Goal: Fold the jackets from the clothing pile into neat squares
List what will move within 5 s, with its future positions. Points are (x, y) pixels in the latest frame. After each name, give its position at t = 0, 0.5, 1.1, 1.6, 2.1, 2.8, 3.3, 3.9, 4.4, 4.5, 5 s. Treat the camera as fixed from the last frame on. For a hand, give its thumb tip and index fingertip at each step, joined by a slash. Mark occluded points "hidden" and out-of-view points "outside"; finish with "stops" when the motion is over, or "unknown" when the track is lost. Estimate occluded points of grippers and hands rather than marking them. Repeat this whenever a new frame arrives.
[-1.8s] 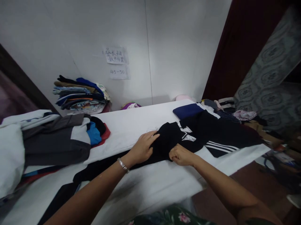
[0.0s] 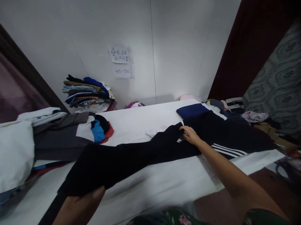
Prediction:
white jacket with black sleeves: (143, 157) (144, 152) (144, 151) (145, 153) (145, 153) (145, 153) (145, 153) (145, 153) (155, 147) stops
right hand: (183, 134)/(178, 129) (176, 127)/(174, 124) (174, 124)/(172, 123) (158, 134)/(160, 129) (163, 132)/(165, 127) unknown

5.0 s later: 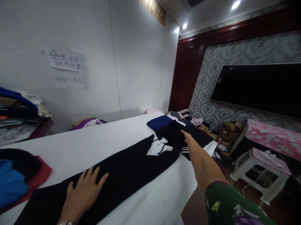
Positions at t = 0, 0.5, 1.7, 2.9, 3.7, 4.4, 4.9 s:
white jacket with black sleeves: (129, 172) (121, 178) (118, 184) (118, 184) (116, 187) (120, 181) (121, 180)
left hand: (94, 187)/(105, 175) (105, 177)/(102, 170) (124, 183)/(125, 172) (116, 175)/(119, 170) (107, 178)/(111, 172) (108, 179)/(115, 164) (107, 176)/(112, 164)
right hand: (179, 129)/(178, 132) (153, 159)/(150, 154) (131, 190)/(127, 173) (144, 148)/(145, 142) (142, 144)/(143, 136) (160, 138)/(159, 135) (170, 156)/(169, 146)

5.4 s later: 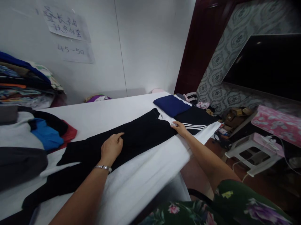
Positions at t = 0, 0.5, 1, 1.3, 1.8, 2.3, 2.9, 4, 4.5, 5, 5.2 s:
white jacket with black sleeves: (132, 139) (132, 139) (133, 140) (131, 143) (131, 143) (131, 148) hidden (140, 148) (136, 149) stops
left hand: (120, 138)/(124, 134) (123, 140)/(126, 135) (123, 143)/(127, 137) (123, 143)/(127, 137) (125, 144)/(129, 138) (55, 166)/(50, 163) unknown
right hand: (171, 126)/(172, 124) (172, 124)/(173, 123) (169, 123)/(168, 117) (148, 119)/(150, 112) (145, 126)/(145, 124) (147, 122)/(146, 117) (134, 147)/(128, 140) (94, 161)/(89, 153) (86, 180)/(83, 166) (90, 165)/(77, 166) (93, 173)/(77, 176)

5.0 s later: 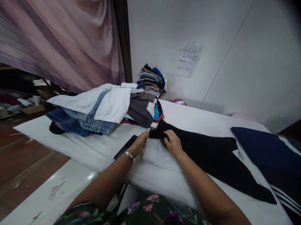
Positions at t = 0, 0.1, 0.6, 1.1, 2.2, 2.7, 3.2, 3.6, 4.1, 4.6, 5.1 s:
white jacket with black sleeves: (197, 153) (195, 154) (193, 152) (190, 149) (225, 152) (225, 157) (222, 156) (224, 158) (218, 157) (216, 157) (192, 149)
right hand: (165, 139)/(161, 134) (164, 144)/(158, 139) (161, 147)/(158, 139) (186, 143)/(189, 135) unknown

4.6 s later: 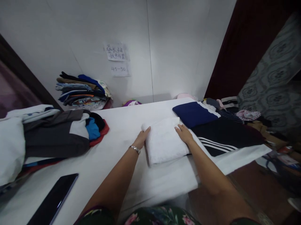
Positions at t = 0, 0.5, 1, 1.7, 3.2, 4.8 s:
white jacket with black sleeves: (166, 142) (143, 149) (143, 150) (144, 150) (136, 155) (136, 155)
left hand: (151, 127)/(148, 130) (131, 134)/(126, 131) (124, 127)/(126, 127) (130, 129)/(129, 131) (119, 174)/(126, 158) (136, 138)/(133, 132)
right hand: (176, 128)/(178, 125) (157, 136)/(160, 131) (149, 132)/(153, 125) (149, 128)/(153, 125) (164, 167)/(155, 154) (141, 143)/(145, 134)

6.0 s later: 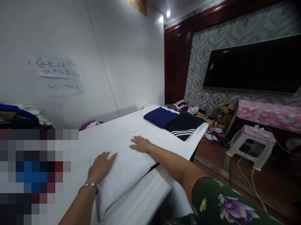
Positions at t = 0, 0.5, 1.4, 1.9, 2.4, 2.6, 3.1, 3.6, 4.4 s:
white jacket with black sleeves: (124, 171) (124, 169) (125, 167) (123, 168) (124, 168) (123, 169) (123, 169) (123, 168) (127, 165)
left hand: (113, 156)/(110, 153) (100, 166)/(92, 168) unknown
right hand: (128, 146)/(131, 140) (130, 147)/(131, 141) (157, 151)/(157, 151) (155, 155)/(155, 154) (154, 151)/(157, 154) (153, 153)/(157, 155) (151, 149)/(153, 145) (150, 148)/(154, 152) (143, 143)/(147, 145)

